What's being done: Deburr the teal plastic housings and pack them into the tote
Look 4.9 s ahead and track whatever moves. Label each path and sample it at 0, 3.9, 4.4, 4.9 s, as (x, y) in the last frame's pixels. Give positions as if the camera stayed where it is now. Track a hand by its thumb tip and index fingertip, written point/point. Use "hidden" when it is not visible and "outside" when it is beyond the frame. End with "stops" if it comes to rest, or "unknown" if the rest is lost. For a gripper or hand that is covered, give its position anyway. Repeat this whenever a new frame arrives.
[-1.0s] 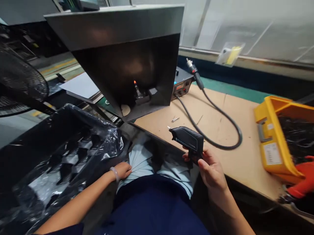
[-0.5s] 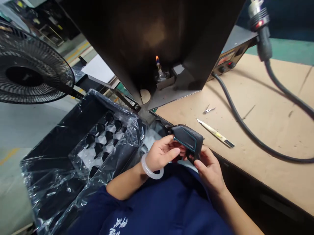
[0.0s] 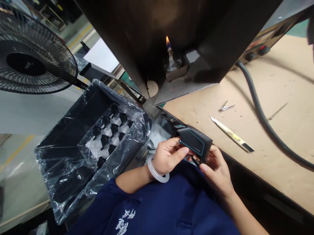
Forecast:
teal and black plastic housing: (194, 142) hidden (170, 160) (170, 156)

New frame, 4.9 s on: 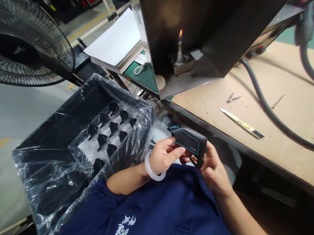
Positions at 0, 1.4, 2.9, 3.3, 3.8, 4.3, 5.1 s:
teal and black plastic housing: (190, 143) (192, 140) (178, 134) (170, 137) (169, 133) (166, 126) (181, 136)
small metal clippers: (233, 99) (233, 99) (233, 99) hidden hidden hidden (189, 150)
left hand: (189, 149)/(188, 149) (190, 148)/(181, 127) (178, 135)/(172, 129) (167, 137)/(164, 130) (168, 139)/(168, 130) (158, 131)/(164, 126) (179, 140)/(176, 127)
right hand: (203, 165)/(197, 143) (195, 155)/(191, 151) outside (229, 101)/(229, 99) unknown

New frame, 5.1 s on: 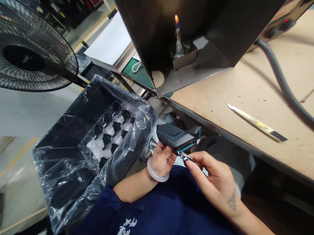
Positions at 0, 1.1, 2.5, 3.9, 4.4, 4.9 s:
teal and black plastic housing: (178, 139) (177, 138) (165, 136) (174, 144) (192, 151) (181, 138)
small metal clippers: (185, 157) (204, 150) (272, 111) stops
cream utility knife: (257, 123) (257, 123) (204, 159) (218, 144) (216, 143) (230, 117)
left hand: (172, 146)/(174, 128) (171, 144)/(173, 128) (166, 134)/(161, 134) (177, 142)/(173, 140) (191, 169)/(185, 134) (174, 139)/(180, 138)
right hand: (188, 159)/(187, 165) (199, 152)/(197, 152) (211, 166)/(202, 158) (202, 150)/(201, 146) (200, 158)/(198, 148) (218, 127)/(218, 121)

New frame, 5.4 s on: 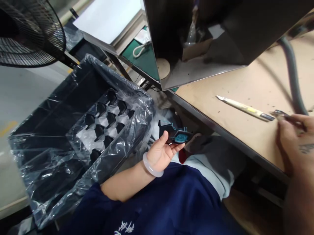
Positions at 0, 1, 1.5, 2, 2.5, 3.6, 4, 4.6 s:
teal and black plastic housing: (176, 134) (181, 141) (182, 143) (183, 144) (186, 145) (188, 148) stops
cream utility knife: (246, 108) (220, 155) (219, 157) (220, 158) (218, 173) (217, 165) (214, 162) (255, 131)
left hand: (169, 127)/(173, 132) (166, 129)/(182, 144) (168, 132)/(183, 146) (170, 138)/(183, 147) (172, 140)/(186, 148) (176, 143)/(187, 149) (176, 143)/(189, 150) (175, 141)/(187, 151)
right hand: (269, 118)/(285, 117) (217, 158)/(214, 154) (218, 160)/(213, 152) (220, 162)/(214, 155) (217, 174)/(213, 176) (214, 164)/(213, 165) (212, 163)/(211, 163) (246, 133)/(247, 131)

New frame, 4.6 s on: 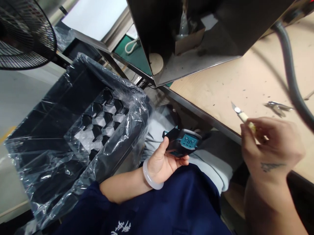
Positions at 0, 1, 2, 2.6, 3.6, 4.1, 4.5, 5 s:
teal and black plastic housing: (183, 142) (172, 138) (172, 143) (174, 142) (172, 141) (174, 141) (175, 142) (174, 147)
small metal clippers: (278, 108) (257, 135) (202, 165) (209, 152) (200, 161) (202, 161) (202, 161) (211, 150)
left hand: (168, 136)/(182, 146) (177, 154)/(162, 122) (178, 159)/(169, 138) (177, 157)/(162, 124) (177, 157)/(160, 122) (177, 157)/(161, 123) (179, 156)/(166, 122) (175, 164)/(164, 124)
right hand: (240, 124)/(242, 122) (255, 139)/(265, 134) (211, 173)/(209, 170) (215, 158)/(213, 156) (207, 168)/(206, 163) (207, 168)/(206, 164) (207, 168)/(206, 165) (221, 162)/(220, 154)

